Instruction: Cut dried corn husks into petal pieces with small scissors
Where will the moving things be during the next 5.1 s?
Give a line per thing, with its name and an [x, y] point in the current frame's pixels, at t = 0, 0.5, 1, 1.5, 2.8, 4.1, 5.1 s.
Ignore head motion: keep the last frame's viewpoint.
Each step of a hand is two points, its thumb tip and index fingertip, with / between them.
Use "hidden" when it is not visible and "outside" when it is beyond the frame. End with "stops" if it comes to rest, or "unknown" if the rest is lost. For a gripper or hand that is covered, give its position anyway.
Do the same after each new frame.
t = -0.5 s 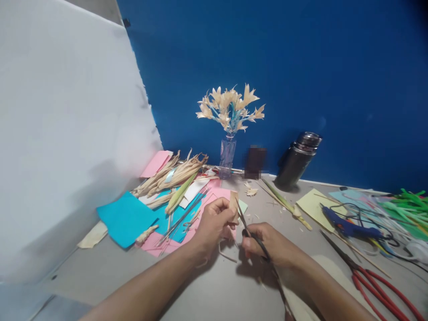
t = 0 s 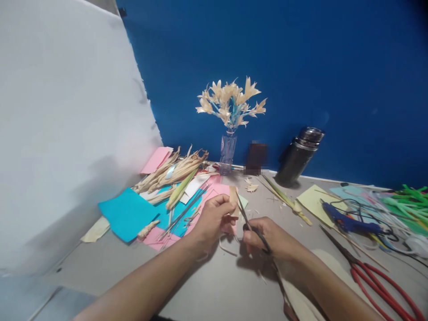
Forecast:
small black-handled scissors: [249, 225] [249, 222] [246, 223] [245, 225] [246, 229] [267, 204] [273, 202]
small dried corn husk piece: [233, 198] [231, 195] [223, 195] [223, 195] [223, 196] [242, 220] [250, 219]
left hand: [239, 205]/[232, 209] [236, 200]/[228, 203] [233, 199]/[226, 203] [232, 200]/[228, 202] [232, 199]/[228, 202] [247, 227]/[245, 226] [247, 222]/[243, 223]
right hand: [242, 235]/[247, 249] [242, 232]/[249, 248] [239, 232]/[246, 249] [239, 236]/[249, 254] [240, 243]/[256, 255] [257, 219]/[259, 216] [260, 217]/[264, 214]

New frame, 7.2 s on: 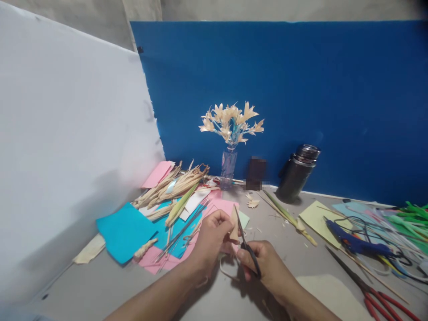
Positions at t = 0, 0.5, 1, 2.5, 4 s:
small black-handled scissors: [244, 242] [245, 241] [263, 224] [268, 221] [267, 226]
small dried corn husk piece: [235, 225] [233, 226] [240, 228] [244, 225] [243, 229]
left hand: [234, 226]/[229, 228] [232, 230]/[228, 227] [240, 231]/[235, 231] [249, 230]/[250, 231] [254, 237]/[250, 239]
right hand: [235, 246]/[248, 271] [236, 250]/[250, 274] [249, 237]/[250, 239] [254, 240]/[256, 234] [246, 239]/[254, 235]

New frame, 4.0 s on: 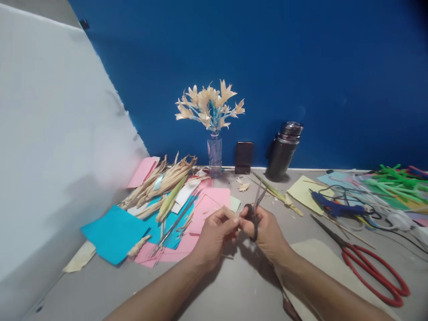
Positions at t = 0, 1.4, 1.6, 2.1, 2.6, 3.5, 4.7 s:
small black-handled scissors: [254, 208] [245, 214] [246, 224] [245, 231] [245, 231] [253, 209] [255, 207]
small dried corn husk piece: [231, 215] [232, 215] [225, 212] [223, 213] [222, 213] [234, 220] [235, 215]
left hand: [242, 221]/[238, 223] [229, 211]/[224, 215] [221, 209]/[216, 212] [221, 210]/[215, 213] [220, 210]/[215, 214] [233, 221]/[228, 221] [239, 220]/[237, 224]
right hand: [234, 224]/[243, 218] [236, 228]/[240, 228] [245, 242]/[245, 246] [245, 251]/[249, 259] [242, 251]/[256, 257] [237, 225]/[243, 223] [236, 223]/[243, 219]

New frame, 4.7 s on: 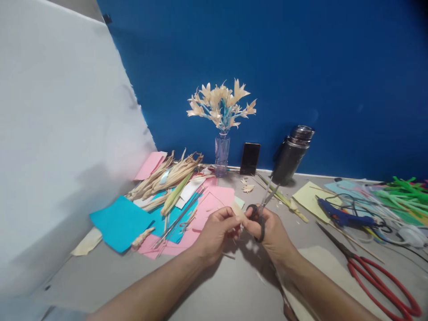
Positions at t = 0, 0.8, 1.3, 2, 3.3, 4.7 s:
small black-handled scissors: [260, 208] [266, 205] [271, 199] [274, 195] [278, 195] [274, 197]
small dried corn husk piece: [239, 214] [245, 221] [249, 222] [247, 216] stops
right hand: [240, 222]/[247, 219] [248, 221]/[250, 215] [266, 218]/[255, 213] [269, 212]/[258, 207] [265, 213]/[264, 208] [258, 215]/[259, 209]

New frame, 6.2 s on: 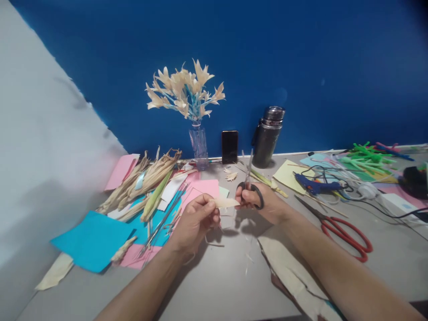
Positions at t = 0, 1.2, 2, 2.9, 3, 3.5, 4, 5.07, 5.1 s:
small black-handled scissors: [248, 183] [241, 193] [237, 199] [238, 192] [240, 194] [226, 215] [224, 217] [226, 221] [226, 221]
small dried corn husk piece: [227, 203] [224, 204] [221, 204] [218, 204] [219, 202] [206, 198] [208, 198] [205, 200] [205, 200]
left hand: [218, 202]/[213, 208] [227, 209]/[227, 215] [227, 208]/[227, 215] [224, 206]/[222, 215] [222, 205]/[221, 210] [215, 204]/[213, 206] [215, 210]/[215, 208] [209, 215]/[212, 210] [209, 215]/[213, 210]
right hand: [242, 193]/[241, 195] [230, 206]/[233, 201] [229, 211]/[230, 205] [226, 200]/[235, 206] [226, 202]/[233, 210] [224, 224]/[228, 236] [220, 231]/[226, 242] [218, 235]/[237, 244] [218, 235]/[237, 244]

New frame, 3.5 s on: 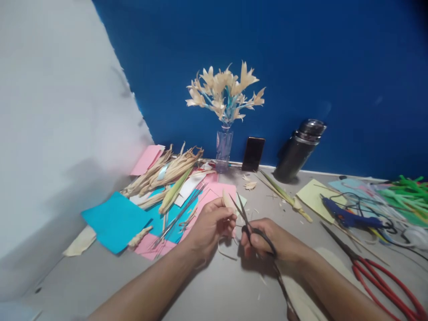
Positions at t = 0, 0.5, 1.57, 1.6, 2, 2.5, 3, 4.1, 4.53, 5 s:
small black-handled scissors: [248, 226] [245, 228] [246, 232] [246, 232] [247, 229] [248, 226] [247, 221] [243, 235] [242, 234] [244, 231]
small dried corn husk piece: [229, 203] [231, 204] [228, 206] [228, 206] [229, 202] [236, 214] [230, 202] [223, 206] stops
left hand: [237, 212]/[234, 213] [236, 218]/[237, 217] [231, 223]/[234, 218] [231, 223]/[234, 218] [232, 218]/[229, 216] [237, 231]/[232, 229] [226, 206]/[220, 208] [222, 204]/[217, 205] stops
right hand: [248, 237]/[246, 248] [241, 243]/[243, 254] [238, 247]/[254, 260] [238, 247]/[255, 260] [243, 243]/[253, 255] [247, 240]/[252, 251] [238, 234]/[248, 245] [235, 252]/[247, 260] [234, 252]/[249, 258] [236, 245]/[249, 254]

